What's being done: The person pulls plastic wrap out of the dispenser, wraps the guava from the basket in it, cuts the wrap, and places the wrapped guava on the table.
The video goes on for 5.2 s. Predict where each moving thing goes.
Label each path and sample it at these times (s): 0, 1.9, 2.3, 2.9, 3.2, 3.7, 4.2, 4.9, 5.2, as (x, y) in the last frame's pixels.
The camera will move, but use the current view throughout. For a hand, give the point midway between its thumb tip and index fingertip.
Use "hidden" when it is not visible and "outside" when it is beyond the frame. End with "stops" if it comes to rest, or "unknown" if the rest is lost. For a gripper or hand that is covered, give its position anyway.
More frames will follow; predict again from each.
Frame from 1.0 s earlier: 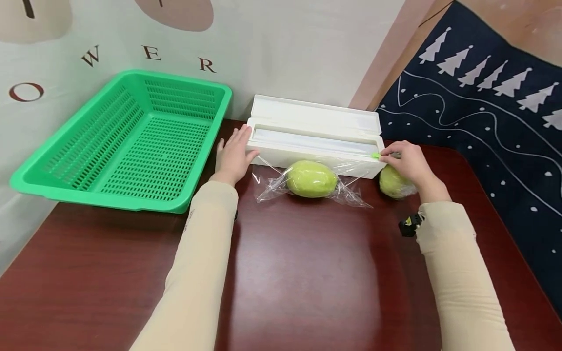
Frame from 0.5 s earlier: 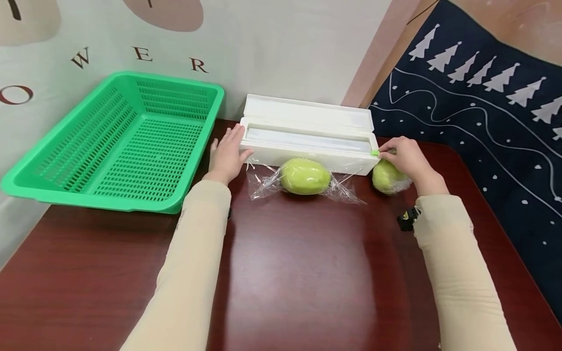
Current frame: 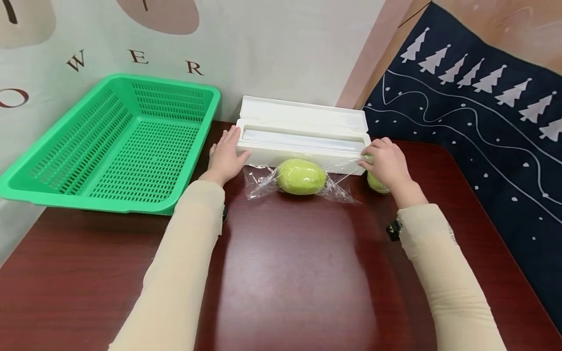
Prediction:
oval green guava: (301, 176) (305, 194) (304, 186) (302, 183) stops
clear plastic wrap sheet: (303, 179) (318, 197) (313, 190) (301, 183) stops
left hand: (236, 139) (302, 182) (299, 178) (286, 178) (278, 178) (278, 180) (277, 168) (269, 162) (276, 160)
right hand: (355, 158) (347, 192) unknown

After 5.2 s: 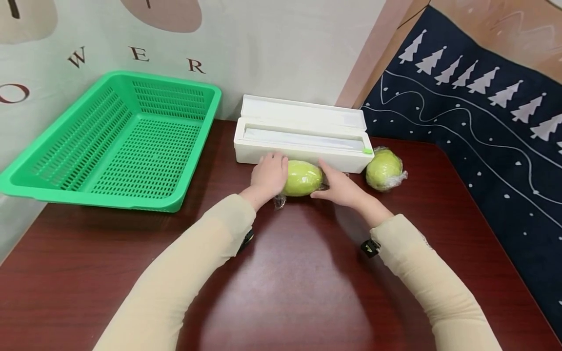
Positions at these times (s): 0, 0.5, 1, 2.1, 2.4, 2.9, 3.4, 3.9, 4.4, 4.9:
oval green guava: (300, 178) (297, 175) (303, 187) (304, 187) (304, 188) (307, 187) (310, 188) (334, 191) (373, 204) (381, 194)
clear plastic wrap sheet: (299, 179) (297, 178) (303, 189) (304, 188) (304, 189) (307, 188) (310, 189) (334, 192) (373, 205) (380, 195)
left hand: (277, 158) (271, 164) (286, 177) (289, 175) (292, 176) (288, 175) (291, 181) (316, 184) (356, 200) (364, 191)
right hand: (308, 176) (311, 173) (303, 167) (305, 177) (303, 182) (308, 185) (312, 184) (339, 190) (376, 202) (385, 189)

